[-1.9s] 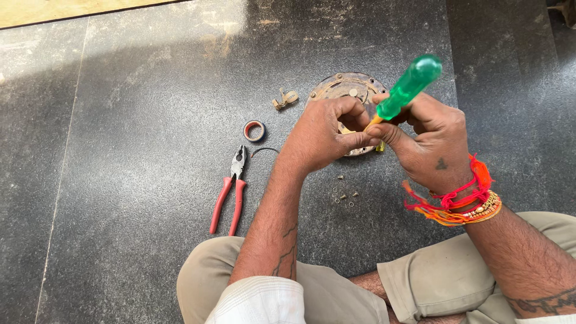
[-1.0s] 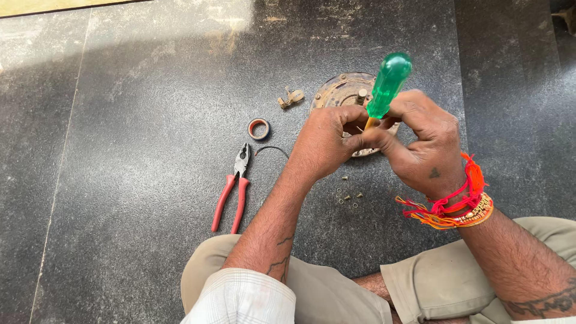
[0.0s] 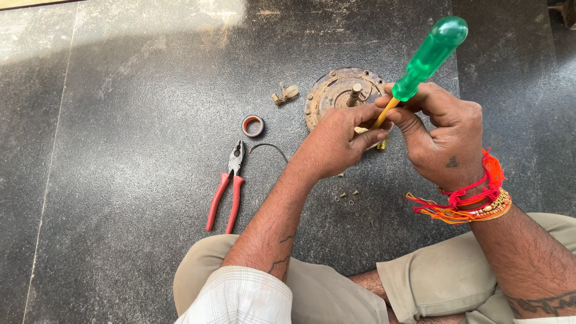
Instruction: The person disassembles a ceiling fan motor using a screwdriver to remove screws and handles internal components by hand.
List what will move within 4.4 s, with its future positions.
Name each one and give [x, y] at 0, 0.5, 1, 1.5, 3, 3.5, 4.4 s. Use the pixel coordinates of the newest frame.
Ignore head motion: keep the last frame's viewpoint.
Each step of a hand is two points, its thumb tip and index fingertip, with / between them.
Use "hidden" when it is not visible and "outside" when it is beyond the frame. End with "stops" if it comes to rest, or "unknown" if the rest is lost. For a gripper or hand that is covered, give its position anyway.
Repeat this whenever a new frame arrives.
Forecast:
green-handled screwdriver with yellow shaft: [395, 101] [389, 110] [338, 67] [306, 55] [514, 50] [451, 62] [411, 86]
small metal screw: hidden hidden [359, 143] hidden [354, 184] stops
left hand: [388, 137]/[388, 123] [385, 135]/[367, 122] [368, 106]/[359, 98] [343, 91]/[330, 83] [317, 137]/[310, 133] [320, 136]/[315, 134] [348, 154]/[346, 150]
right hand: [388, 108]/[391, 93] [373, 127]/[380, 106] [361, 158]/[358, 142] [357, 167]/[361, 164] [412, 93]/[406, 90] [391, 109]/[392, 101] [376, 123]/[381, 114]

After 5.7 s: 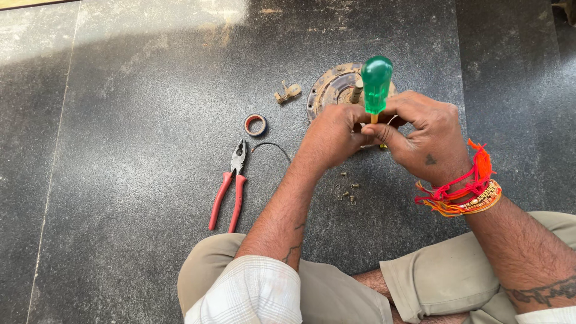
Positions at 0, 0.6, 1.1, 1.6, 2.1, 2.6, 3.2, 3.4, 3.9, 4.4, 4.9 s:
green-handled screwdriver with yellow shaft: [374, 115] [399, 91] [394, 105] [391, 115] [403, 97] [403, 101] [419, 80] [409, 96] [435, 72] [465, 55] [479, 52]
left hand: [381, 140]/[375, 125] [386, 131]/[388, 115] [391, 131]/[390, 115] [393, 132]/[382, 117] [392, 127]/[394, 115] [400, 132]/[395, 116] [368, 143]/[373, 126] [345, 138]/[349, 137] [372, 153]/[373, 129] [371, 143]/[371, 140] [371, 156]/[367, 161]
right hand: [366, 130]/[372, 116] [391, 112]/[386, 98] [385, 118]/[391, 103] [380, 130]/[389, 113] [395, 113]/[391, 96] [389, 117]/[393, 97] [403, 97]/[404, 84] [403, 106]/[403, 94] [417, 90]/[415, 85] [442, 64]/[442, 61] [452, 61]/[453, 57]

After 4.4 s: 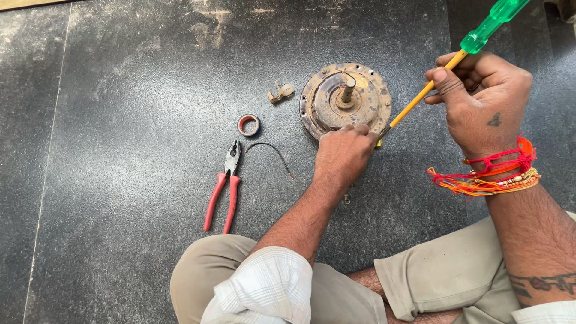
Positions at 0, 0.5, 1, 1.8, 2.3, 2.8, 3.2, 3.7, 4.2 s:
green-handled screwdriver with yellow shaft: [462, 55] [475, 52] [465, 58] [421, 84] [408, 103] [403, 108] [402, 108] [401, 104] [388, 113]
left hand: [369, 143]/[369, 140] [369, 156]/[365, 161] [347, 173]/[350, 166] [358, 139]/[365, 134] [354, 140]/[364, 136] [357, 142]/[366, 138] [356, 142]/[367, 138] [357, 142]/[367, 137] [369, 148]/[370, 137]
right hand: [439, 64]/[439, 61] [448, 61]/[450, 57] [440, 70]/[441, 65] [406, 93]/[404, 84] [396, 107]/[394, 100] [392, 112]/[393, 109] [392, 111]/[393, 107] [390, 109]/[391, 104] [372, 122]/[381, 102]

